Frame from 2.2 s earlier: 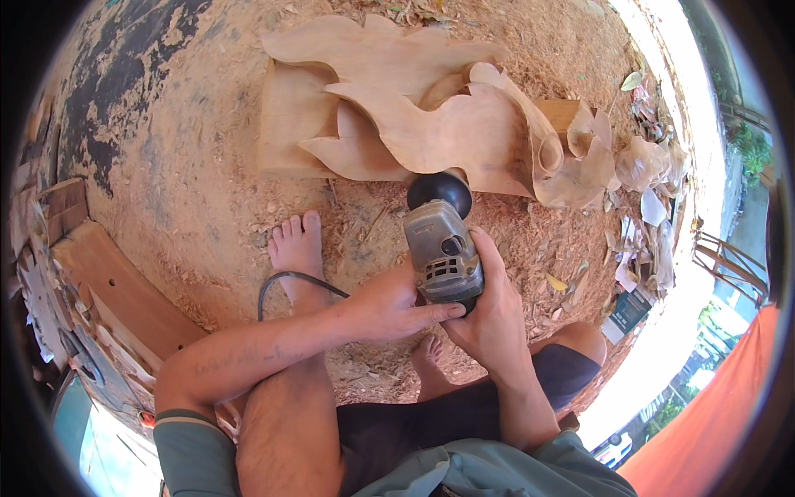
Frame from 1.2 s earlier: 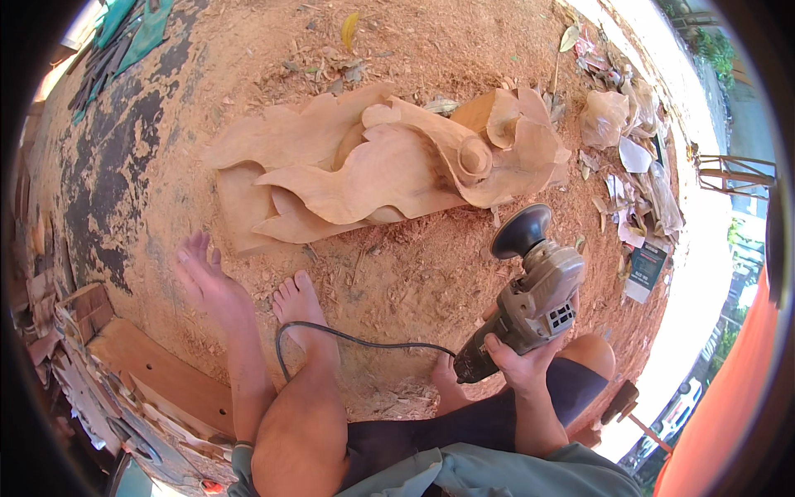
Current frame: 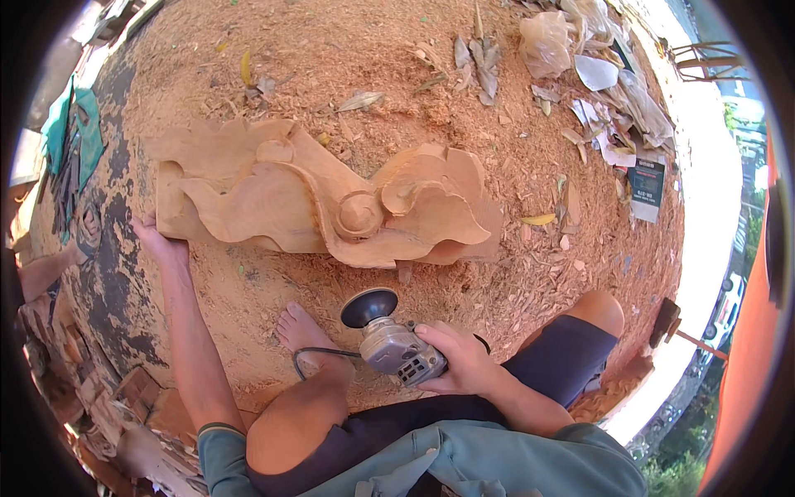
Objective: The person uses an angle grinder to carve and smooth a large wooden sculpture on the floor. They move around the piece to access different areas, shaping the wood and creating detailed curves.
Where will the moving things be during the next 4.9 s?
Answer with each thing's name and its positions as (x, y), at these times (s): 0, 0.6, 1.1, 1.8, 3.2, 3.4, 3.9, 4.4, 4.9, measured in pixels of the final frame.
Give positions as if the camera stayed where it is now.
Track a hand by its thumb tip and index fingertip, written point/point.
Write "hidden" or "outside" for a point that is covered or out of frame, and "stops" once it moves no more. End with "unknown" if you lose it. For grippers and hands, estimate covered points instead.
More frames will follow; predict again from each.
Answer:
grey and dark green angle grinder: (400, 349) (575, 255) (436, 326) (443, 288) (397, 299) (353, 296) (439, 289) (356, 293) (429, 288)
left hand: (133, 220)/(159, 199) (185, 401)/(165, 334) (461, 345)/(457, 320) (476, 297)/(455, 274) (428, 305)/(412, 287) (382, 299)/(374, 279) (471, 301)/(455, 279) (392, 297)/(370, 281) (460, 300)/(445, 277)
right hand: (417, 384)/(414, 326) (537, 282)/(600, 227) (458, 355)/(452, 298) (463, 318)/(462, 261) (430, 330)/(407, 280) (391, 320)/(362, 272) (462, 318)/(457, 269) (392, 321)/(367, 276) (455, 319)/(446, 268)

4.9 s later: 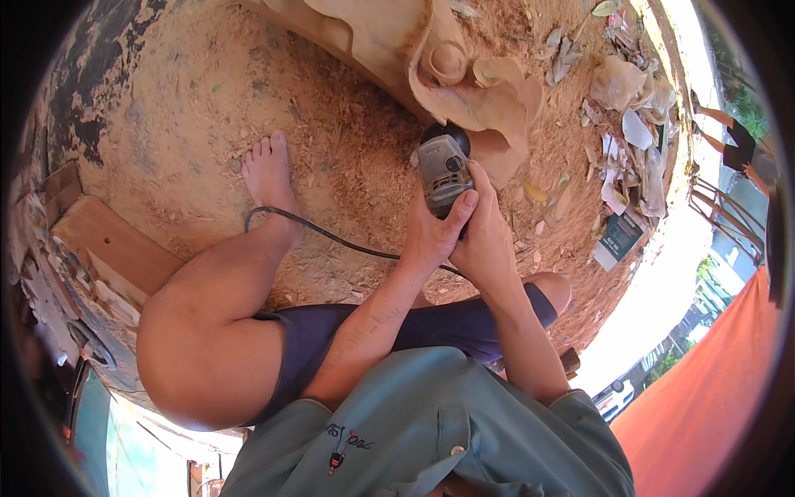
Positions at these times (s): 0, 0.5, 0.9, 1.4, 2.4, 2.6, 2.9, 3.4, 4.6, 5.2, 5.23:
grey and dark green angle grinder: (445, 174) (378, 123) (433, 163) (389, 134) (376, 124) (398, 139) (449, 185) (372, 122) (444, 171) (506, 216) (500, 210)
left hand: (475, 195)/(457, 177) (417, 141)/(387, 125) (464, 184)/(440, 165) (423, 154)/(399, 138) (413, 144)/(385, 124) (430, 158)/(407, 141) (470, 203)/(461, 189) (402, 144)/(389, 131) (472, 190)/(450, 173) (525, 244)/(498, 217) (520, 242)/(493, 213)
right hand: (451, 217)/(476, 162) (390, 176)/(414, 107) (431, 208)/(465, 152) (399, 185)/(421, 120) (382, 180)/(411, 114) (399, 189)/(429, 128) (453, 228)/(473, 173) (394, 165)/(403, 110) (452, 211)/(473, 157) (495, 255)/(532, 207) (493, 254)/(528, 205)

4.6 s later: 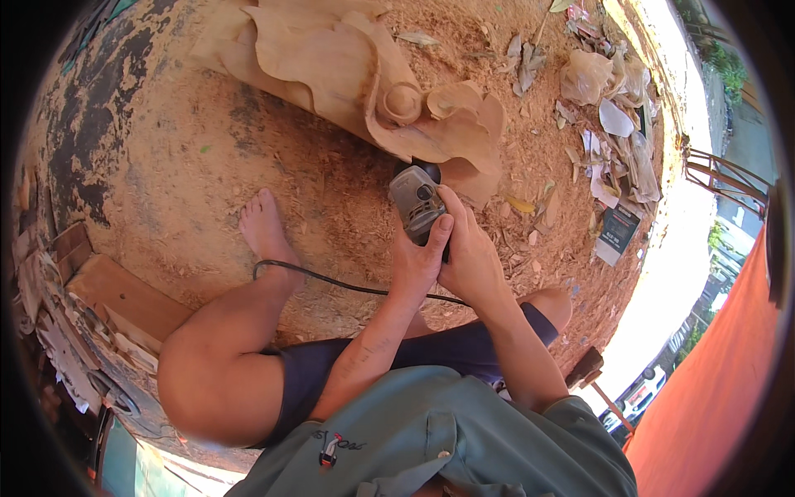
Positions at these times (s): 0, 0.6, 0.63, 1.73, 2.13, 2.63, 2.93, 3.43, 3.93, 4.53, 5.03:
grey and dark green angle grinder: (420, 204) (487, 236) (481, 231) (456, 205) (469, 230) (470, 214) (494, 229) (446, 205) (445, 206) (486, 226) (417, 205)
left hand: (448, 218)/(429, 203) (509, 260)/(482, 237) (503, 258)/(476, 234) (479, 234)/(455, 202) (488, 264)/(468, 229) (496, 251)/(476, 219) (512, 265)/(486, 223) (473, 240)/(452, 214) (473, 243)/(455, 217) (507, 263)/(484, 225) (449, 232)/(434, 210)
right hand: (433, 240)/(444, 186) (482, 275)/(511, 223) (480, 274)/(507, 221) (460, 248)/(487, 191) (467, 274)/(497, 219) (477, 258)/(502, 200) (490, 269)/(523, 216) (459, 252)/(479, 188) (462, 252)/(480, 190) (485, 267)/(513, 214) (440, 254)/(447, 187)

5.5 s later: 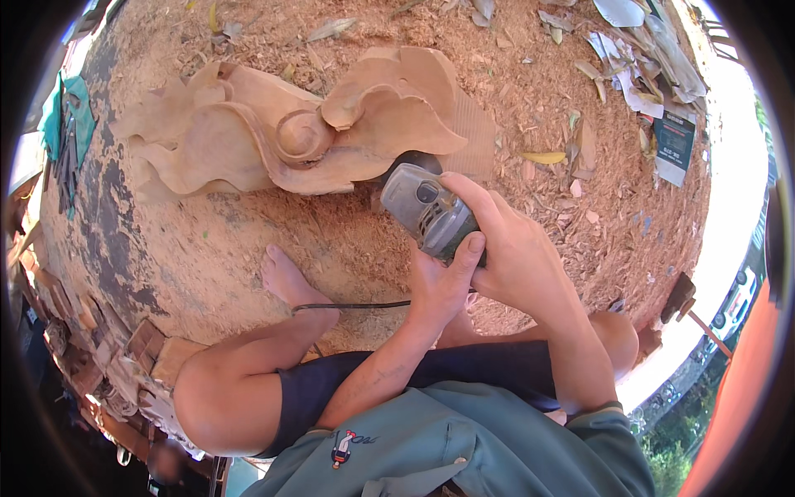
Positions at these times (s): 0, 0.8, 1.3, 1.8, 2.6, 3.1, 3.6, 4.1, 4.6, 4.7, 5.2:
grey and dark green angle grinder: (430, 211) (412, 218) (426, 223) (507, 224) (442, 242) (408, 275) (569, 208) (549, 235) (517, 447) (478, 423) (422, 402)
left hand: (480, 234)/(453, 204) (464, 248)/(447, 219) (477, 252)/(451, 220) (529, 262)/(486, 212) (456, 279)/(415, 230) (428, 316)/(376, 271) (370, 349)/(353, 332) (400, 372)/(402, 366) (401, 425)/(402, 418) (399, 421)/(400, 411) (370, 453)/(391, 433)
right hand: (469, 251)/(450, 177) (458, 267)/(439, 189) (465, 269)/(453, 193) (477, 270)/(530, 204) (405, 280)/(459, 224) (381, 316)/(412, 255) (557, 205)/(573, 146) (489, 269)/(545, 156) (468, 488)/(576, 339) (436, 454)/(536, 333) (384, 454)/(460, 333)

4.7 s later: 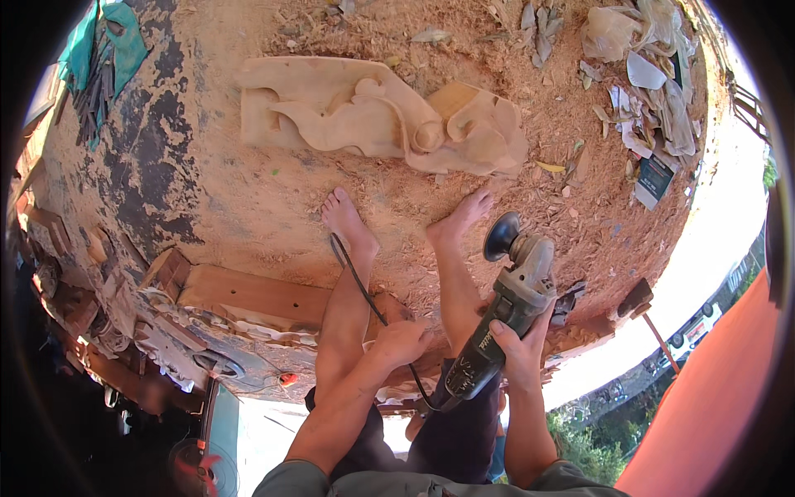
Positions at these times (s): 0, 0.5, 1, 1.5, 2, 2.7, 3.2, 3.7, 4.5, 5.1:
grey and dark green angle grinder: (507, 311) (477, 299) (539, 293) (480, 238) (459, 201) (472, 209) (487, 201) (521, 202) (469, 205) (505, 204)
left hand: (430, 330)/(427, 324) (424, 345)/(432, 335) (496, 351)/(494, 335) (497, 271)/(457, 236) (480, 239)/(431, 207) (491, 249)/(463, 225) (506, 245)/(508, 231) (506, 239)/(516, 232) (482, 227)/(473, 217) (510, 230)/(510, 221)
right hand: (492, 321)/(534, 272) (458, 328)/(496, 266) (529, 301)/(557, 253) (474, 256)/(478, 214) (462, 204)/(437, 207) (462, 234)/(471, 191) (478, 224)/(486, 160) (504, 231)/(527, 167) (464, 241)/(482, 180) (496, 238)/(516, 176)

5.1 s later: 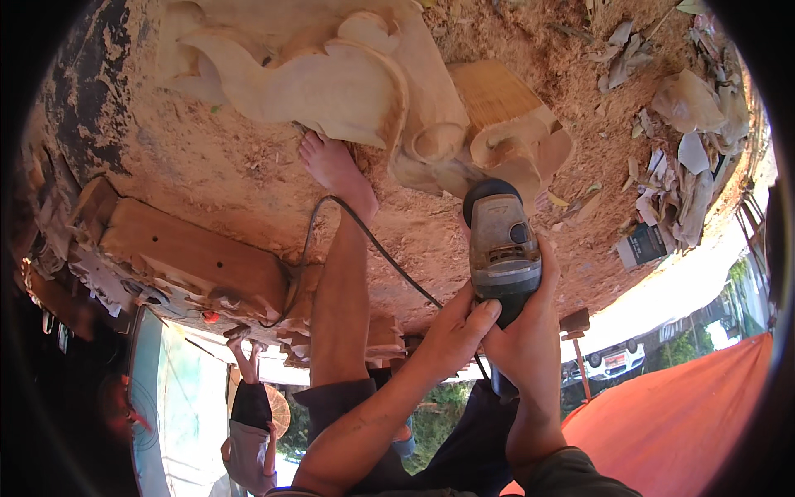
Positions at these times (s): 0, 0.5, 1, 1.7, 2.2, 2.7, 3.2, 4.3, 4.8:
grey and dark green angle grinder: (504, 261) (460, 246) (476, 243) (472, 257) (470, 241) (495, 249) (498, 237) (495, 251) (489, 260)
left hand: (499, 302)/(497, 273) (482, 297)/(454, 253) (505, 289)/(485, 259) (497, 302)/(488, 271) (493, 284)/(477, 259) (511, 286)/(478, 240) (518, 271)/(484, 228) (510, 289)/(476, 245) (509, 301)/(473, 254)
right hand: (477, 307)/(535, 235) (435, 314)/(479, 217) (457, 299)/(509, 217) (458, 315)/(512, 237) (459, 301)/(508, 222) (473, 307)/(532, 238) (476, 293)/(537, 224) (477, 306)/(529, 236) (474, 313)/(526, 241)

